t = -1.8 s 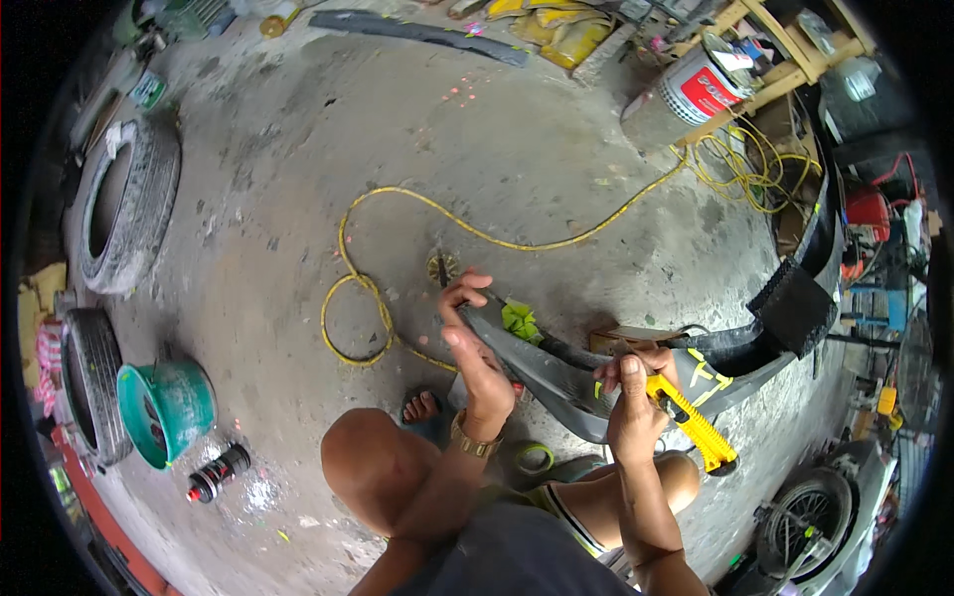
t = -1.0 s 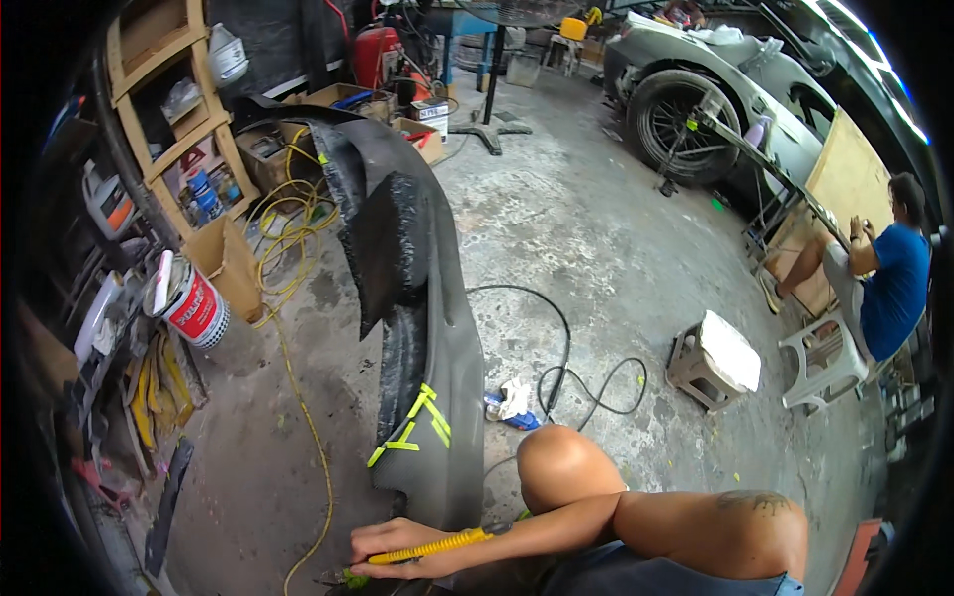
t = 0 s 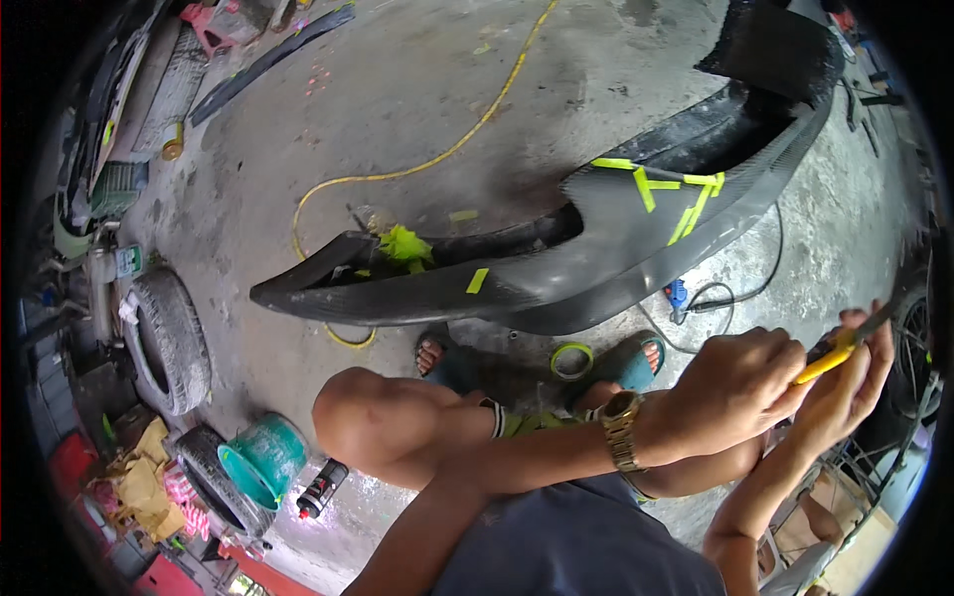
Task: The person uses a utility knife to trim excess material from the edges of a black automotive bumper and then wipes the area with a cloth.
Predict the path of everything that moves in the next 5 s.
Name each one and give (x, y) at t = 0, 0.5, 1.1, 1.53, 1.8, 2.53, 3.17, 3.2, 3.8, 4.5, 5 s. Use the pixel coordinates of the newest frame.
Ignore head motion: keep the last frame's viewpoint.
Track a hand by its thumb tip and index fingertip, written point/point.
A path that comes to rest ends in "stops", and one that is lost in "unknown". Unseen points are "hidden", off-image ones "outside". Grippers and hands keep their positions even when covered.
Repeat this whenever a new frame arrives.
yellow utility knife: (829, 358) (851, 337) (696, 276) (770, 335) (834, 305) (377, 411) (370, 419) (375, 417) (468, 254) (695, 128) (534, 210)
white cloth: hidden hidden (683, 270) (764, 294) (797, 270) (178, 440) (162, 456) (168, 450) (173, 404) (380, 328) (403, 333)
left hand: (798, 379)/(782, 371) (719, 373)/(720, 370) (607, 383)/(645, 344) (650, 382)/(666, 368) (655, 359)/(668, 292) (288, 378)/(261, 341) (219, 386)/(223, 384) (205, 392)/(211, 391) (235, 357)/(222, 336) (416, 305)/(415, 286) (328, 294)/(317, 275)
right hand: (860, 342)/(872, 307) (887, 329)/(882, 294) (683, 275)/(690, 264) (771, 305)/(771, 304) (813, 292)/(825, 266) (323, 387)/(341, 390) (311, 393)/(335, 402) (316, 392)/(338, 402) (421, 115)/(296, 80) (618, 61)/outside (443, 211)/(441, 176)

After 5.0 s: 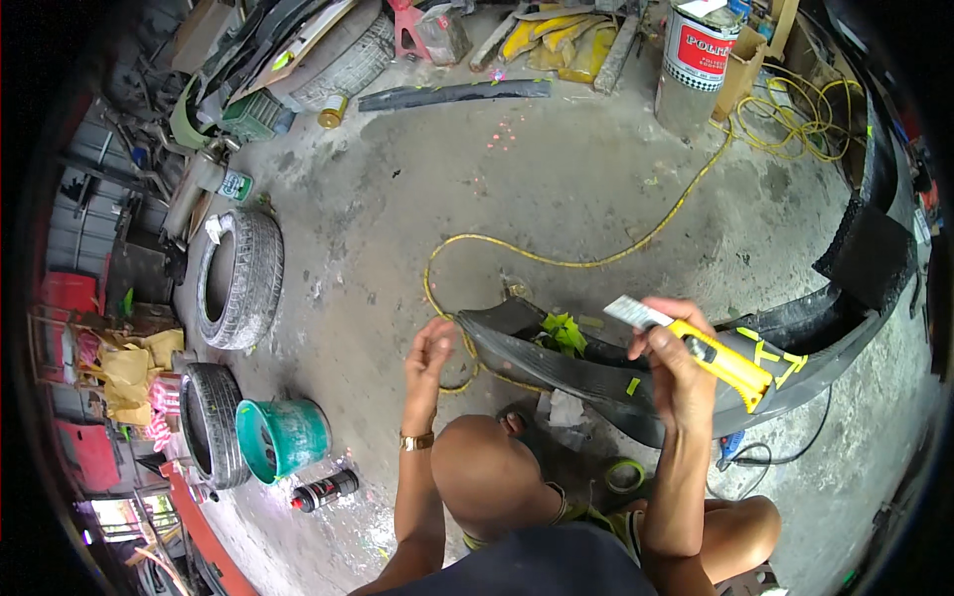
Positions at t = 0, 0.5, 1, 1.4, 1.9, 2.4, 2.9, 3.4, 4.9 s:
yellow utility knife: (707, 352) (696, 371) (666, 386) (658, 406) (652, 405) (649, 405) (656, 377) (657, 385) (631, 301)
black car bumper: (811, 372) (807, 360) (800, 350) (799, 351) (800, 353) stops
left hand: (448, 339)/(438, 316) (519, 371)/(450, 282) (531, 373)/(468, 286) (530, 373)/(471, 287) (529, 372)/(468, 286) stops
right hand: (649, 330)/(646, 301) (609, 340)/(606, 317) (580, 348)/(582, 361) (571, 360)/(575, 376) (561, 357)/(567, 370) (556, 361)/(562, 369) (561, 351)/(562, 361) (562, 350)/(565, 368) (557, 334)/(562, 341)

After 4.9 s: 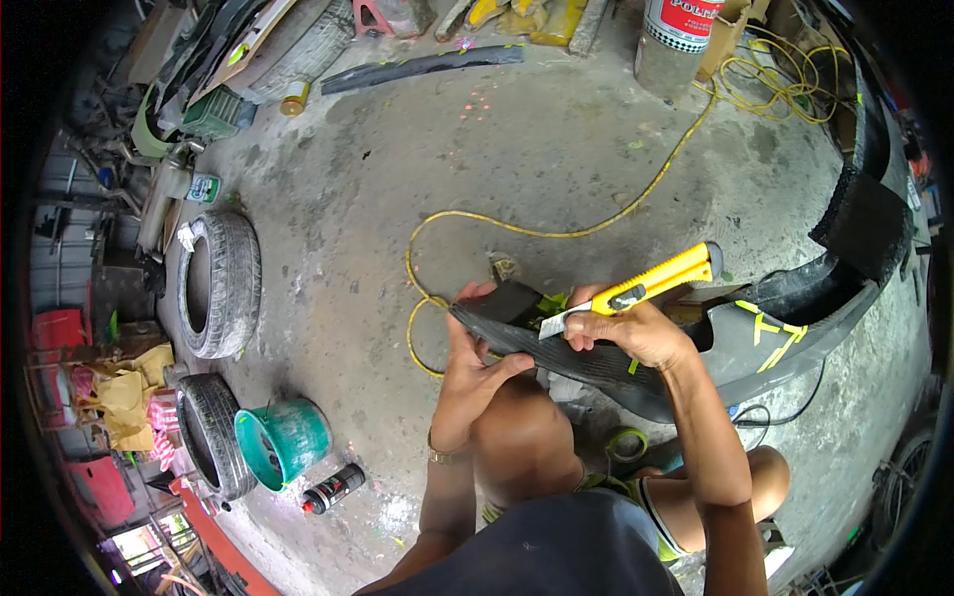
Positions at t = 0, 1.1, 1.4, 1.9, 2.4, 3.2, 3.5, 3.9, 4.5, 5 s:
yellow utility knife: (641, 288) (571, 346) (498, 345) (470, 262) (713, 274) (673, 265) (669, 259) (667, 254) (643, 211) (645, 217)
black car bumper: (809, 340) (815, 343) (815, 343) (815, 343) (823, 347) (816, 338) (817, 338) (817, 338) (844, 318) (847, 315)
left hand: (535, 356)/(473, 280) (543, 369)/(527, 342) (508, 350)/(513, 332) (525, 352)/(505, 316) (522, 345)/(437, 305) (560, 356)/(468, 296) stops
right hand: (566, 325)/(571, 331) (557, 257)/(541, 217) (471, 255)/(460, 220) (469, 283)/(457, 231) (604, 291)/(603, 289) (572, 333)/(578, 322) (567, 330)/(575, 322) (574, 327)/(578, 324) (560, 322)/(571, 316) (557, 328)/(564, 318)

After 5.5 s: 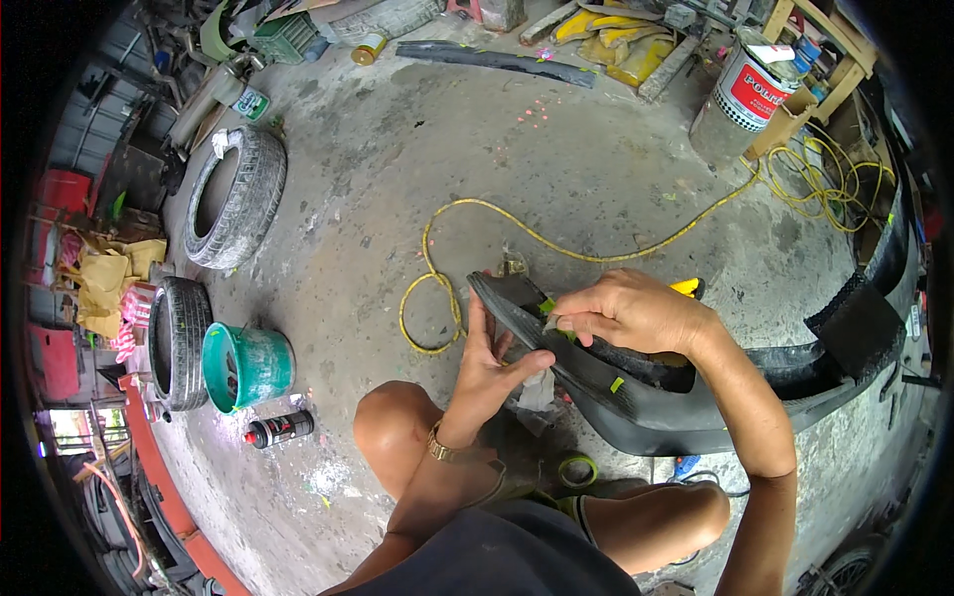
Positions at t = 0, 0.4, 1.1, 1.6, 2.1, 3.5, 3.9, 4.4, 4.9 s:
yellow utility knife: (680, 288) (681, 284) (683, 283) (563, 302) hidden (678, 276) (673, 268) (672, 273) (681, 291)
left hand: (551, 356)/(482, 274) (553, 353)/(488, 272) (554, 356)/(485, 272) (554, 357)/(484, 273) (553, 360)/(479, 275) (546, 355)/(463, 276) (548, 355)/(466, 275) unknown
right hand: (567, 325)/(571, 323) (568, 326)/(575, 324) (572, 329)/(574, 325) (549, 336)/(570, 308) (588, 320)/(595, 325) (588, 338)/(582, 323) (593, 341)/(574, 319) (593, 343)/(571, 317) (584, 347)/(576, 325)

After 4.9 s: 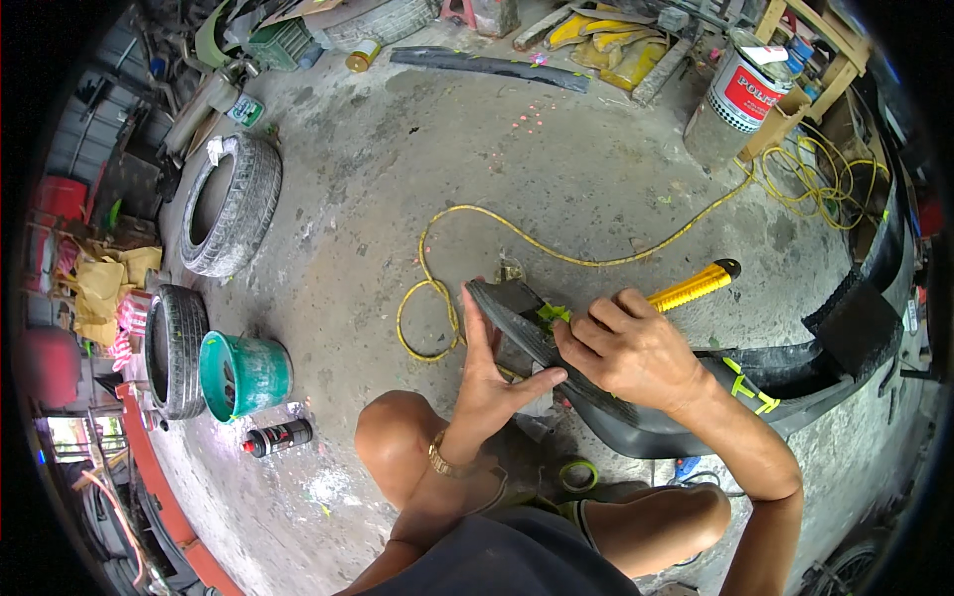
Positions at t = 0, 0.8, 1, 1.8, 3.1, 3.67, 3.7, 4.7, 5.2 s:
yellow utility knife: (678, 294) (666, 259) (700, 316) (687, 308) (682, 325) (680, 314) (679, 313) (688, 337) (715, 426)
left hand: (560, 373)/(467, 280) (561, 370)/(463, 284) (560, 372)/(463, 283) (563, 373)/(465, 283) (563, 372)/(464, 283) (561, 372)/(465, 284) (561, 372)/(465, 284) (562, 373)/(466, 285) (496, 312)/(468, 282)
right hand: (582, 352)/(574, 330) (581, 337)/(585, 330) (593, 341)/(580, 321) (589, 360)/(577, 332) (573, 363)/(571, 339) (580, 359)/(575, 339) (582, 359)/(576, 340) (580, 342)/(581, 317) (608, 435)/(613, 407)

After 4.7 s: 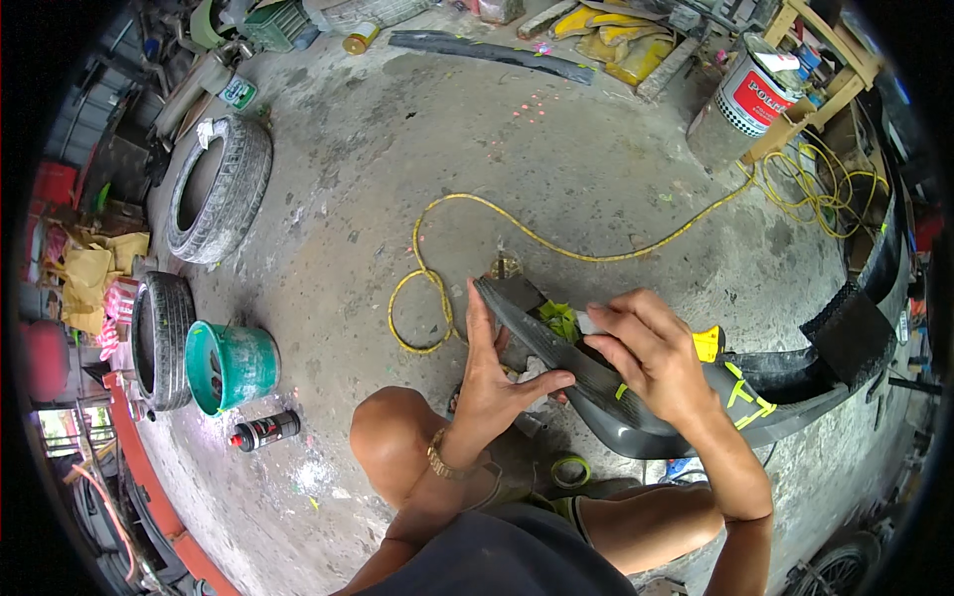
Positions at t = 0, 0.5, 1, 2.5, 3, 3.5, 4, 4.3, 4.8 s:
yellow utility knife: (701, 346) (720, 433) (599, 450) (715, 403) (686, 365) (684, 364) (690, 364) (679, 357) (673, 381)
left hand: (567, 375)/(468, 281) (502, 312)/(471, 278) (544, 446)/(520, 445) (520, 337)/(484, 256) (544, 349)/(509, 267) (546, 351)/(515, 273) stops
right hand: (590, 347)/(593, 321) (614, 440)/(621, 413) (610, 462)/(620, 452) (601, 393)/(608, 374) (564, 352)/(570, 333) (558, 358)/(561, 339) (560, 358)/(566, 346) (564, 359)/(558, 340) (557, 360)/(559, 339)

